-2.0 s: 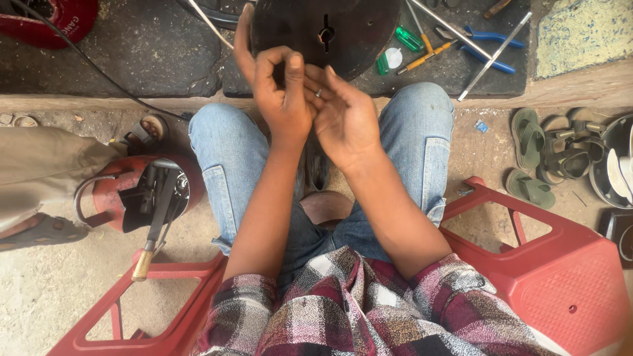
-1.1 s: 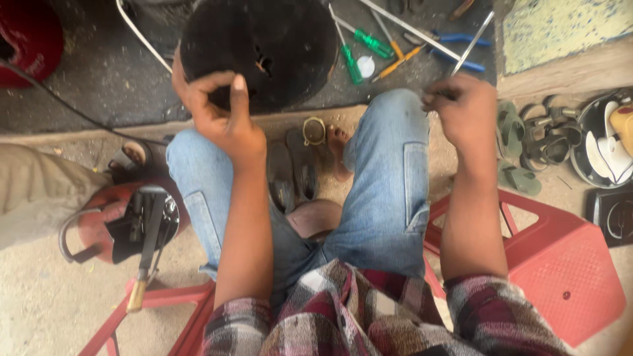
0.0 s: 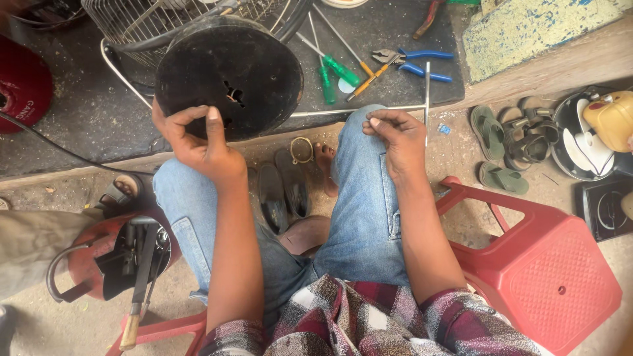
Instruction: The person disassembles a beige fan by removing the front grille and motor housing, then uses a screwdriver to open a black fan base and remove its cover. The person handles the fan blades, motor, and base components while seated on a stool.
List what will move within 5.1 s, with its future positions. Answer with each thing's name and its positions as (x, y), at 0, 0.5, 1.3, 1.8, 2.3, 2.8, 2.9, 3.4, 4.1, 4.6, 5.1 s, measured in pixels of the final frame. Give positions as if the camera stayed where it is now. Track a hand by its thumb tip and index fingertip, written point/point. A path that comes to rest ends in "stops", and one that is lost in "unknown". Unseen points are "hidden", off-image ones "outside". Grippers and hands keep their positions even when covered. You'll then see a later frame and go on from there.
black round base cover: (229, 81) (229, 83) (229, 81) (227, 84) (218, 86) (232, 91) (242, 89) (261, 89) (386, 59) (377, 53) (377, 53)
fan with black base: (216, 51) (213, 56) (214, 61) (210, 66) (202, 68) (212, 82) (222, 82) (233, 83) (233, 91) (228, 97) (228, 101)
metal T-handle socket wrench: (376, 110) (363, 108) (366, 139) (367, 159) stops
left hand: (213, 109)/(203, 110) (212, 109)/(203, 110) (212, 108)/(204, 109) (208, 109)/(200, 109) (201, 112)/(190, 113) (214, 113)/(206, 116) (223, 111)/(217, 116) (214, 132)/(203, 136) (178, 118)/(164, 102) (169, 124)/(159, 103) (171, 124)/(160, 106)
right hand: (374, 121)/(375, 114) (375, 119)/(376, 112) (383, 118)/(384, 112) (378, 118)/(377, 109) (391, 78)/(391, 70) (336, 109)/(341, 91) (303, 126)/(317, 84) (289, 110)/(317, 74) (384, 90)/(388, 85) (379, 92)/(379, 84) (285, 131)/(299, 92)

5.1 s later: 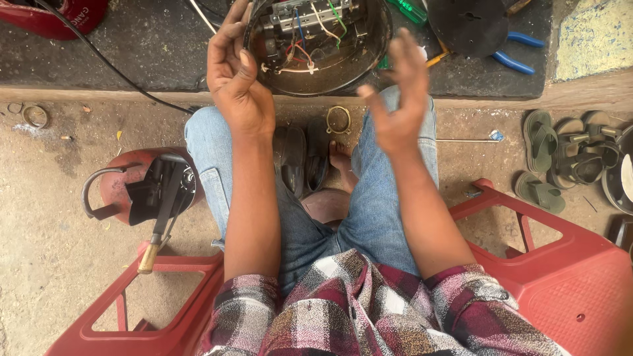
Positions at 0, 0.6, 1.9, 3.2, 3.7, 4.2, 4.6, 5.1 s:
fan with black base: (316, 40) (316, 41) (315, 44) (298, 7) outside outside outside (228, 5)
left hand: (252, 54)/(242, 31) (251, 55)/(241, 33) (252, 58)/(239, 36) outside unknown
right hand: (365, 89)/(396, 45) (306, 132)/(312, 101) (359, 84)/(387, 62) outside unknown

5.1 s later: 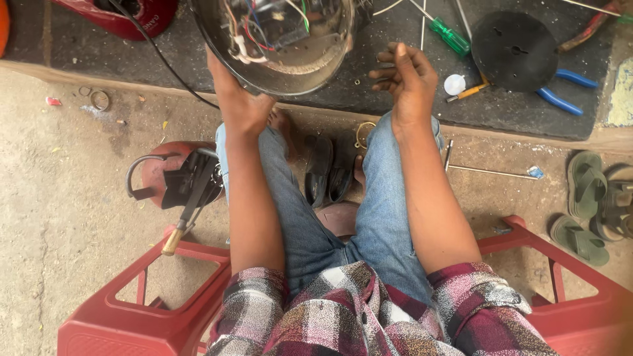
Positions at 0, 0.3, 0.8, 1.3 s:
fan with black base: (275, 32) (302, 5) outside outside
left hand: (279, 74)/(230, 30) (300, 61)/(252, 9) outside outside

